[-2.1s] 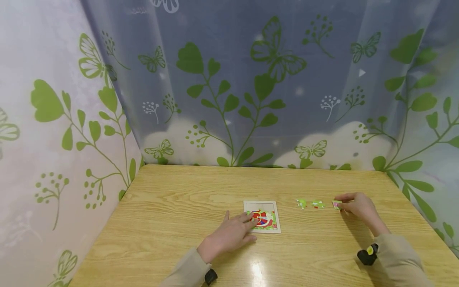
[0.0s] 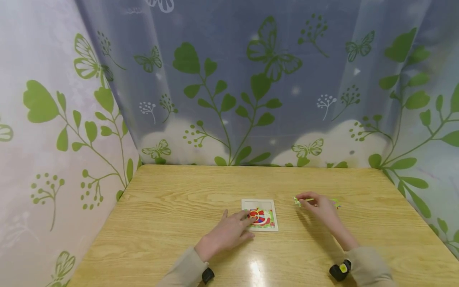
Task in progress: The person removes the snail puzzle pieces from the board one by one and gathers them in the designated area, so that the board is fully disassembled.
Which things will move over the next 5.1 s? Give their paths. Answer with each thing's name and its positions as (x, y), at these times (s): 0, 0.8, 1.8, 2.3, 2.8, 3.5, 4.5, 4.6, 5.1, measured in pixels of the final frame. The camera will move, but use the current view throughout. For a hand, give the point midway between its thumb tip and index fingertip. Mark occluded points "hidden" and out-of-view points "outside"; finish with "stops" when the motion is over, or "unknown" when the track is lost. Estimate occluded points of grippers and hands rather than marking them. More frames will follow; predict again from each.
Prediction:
white, green and red puzzle piece: (268, 214) (268, 214) (269, 214) (269, 214) (274, 209) (296, 206) (300, 213) stops
left hand: (254, 223) (261, 223) (264, 228) stops
right hand: (295, 195) (271, 201) (267, 204) (267, 206) (274, 201) (294, 200) (296, 208) (296, 206) (297, 194)

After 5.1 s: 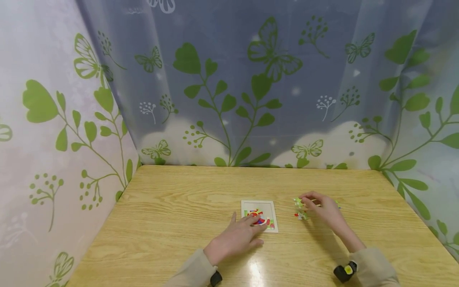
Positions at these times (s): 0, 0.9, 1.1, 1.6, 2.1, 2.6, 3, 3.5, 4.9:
red, yellow and purple puzzle piece: (258, 214) (258, 214) (258, 214) (258, 214) (259, 216) (259, 216) (258, 214) (261, 211) (310, 211)
right hand: (297, 195) (273, 197) (268, 198) (259, 202) (257, 205) (256, 203) (255, 206) (261, 202) (304, 200)

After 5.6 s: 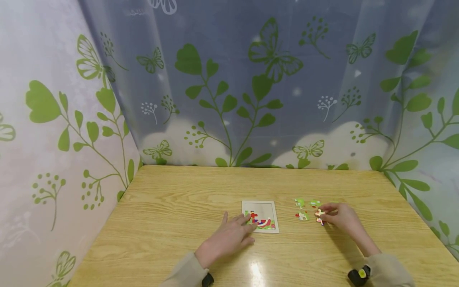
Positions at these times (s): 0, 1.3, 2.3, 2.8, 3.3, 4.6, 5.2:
green and red edge puzzle piece: (251, 215) (251, 215) (251, 215) (252, 215) (251, 214) (278, 209) (302, 212)
right hand: (315, 209) (293, 200) (257, 201) (253, 205) (251, 206) (277, 201) (299, 203)

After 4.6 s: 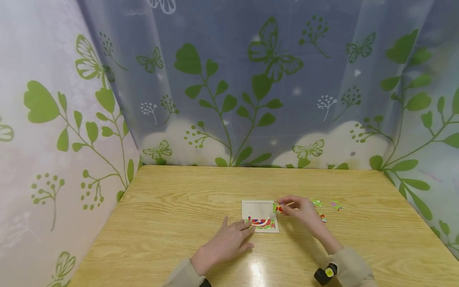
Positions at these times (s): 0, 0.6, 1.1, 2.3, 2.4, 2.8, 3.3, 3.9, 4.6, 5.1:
green and red edge puzzle piece: (278, 209) (302, 211) (324, 212) (342, 218) stops
right hand: (277, 201) (299, 203) (322, 206) (335, 205) (333, 203) (314, 199) (287, 203) (268, 209) (266, 210) (267, 213)

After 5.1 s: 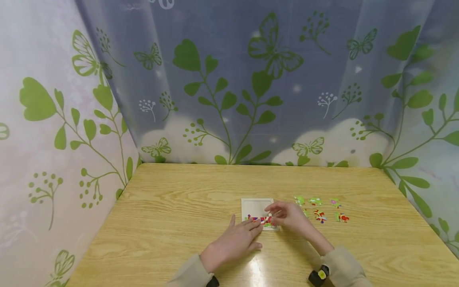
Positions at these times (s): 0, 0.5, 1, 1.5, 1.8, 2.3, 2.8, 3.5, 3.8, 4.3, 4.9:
red and green corner puzzle piece: (270, 221) (275, 217) (290, 216) (300, 218) (303, 225) (305, 228) stops
right hand: (266, 211) (272, 209) (285, 207) (295, 209) (298, 217) (300, 220) (302, 203) (293, 198) (285, 197) (268, 204) (261, 210)

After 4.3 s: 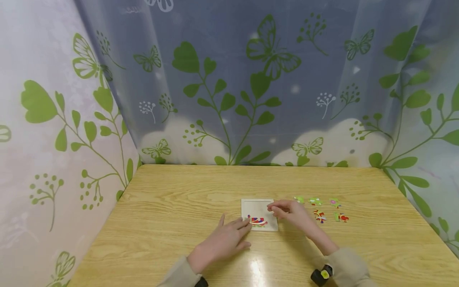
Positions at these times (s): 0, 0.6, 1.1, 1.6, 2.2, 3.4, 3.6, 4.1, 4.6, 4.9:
purple and red striped puzzle piece: (260, 222) (259, 222) (259, 221) (259, 222) (272, 216) (312, 216) (318, 218) (323, 229) stops
right hand: (268, 204) (261, 210) (259, 213) (260, 215) (271, 210) (309, 210) (313, 212) (319, 222) stops

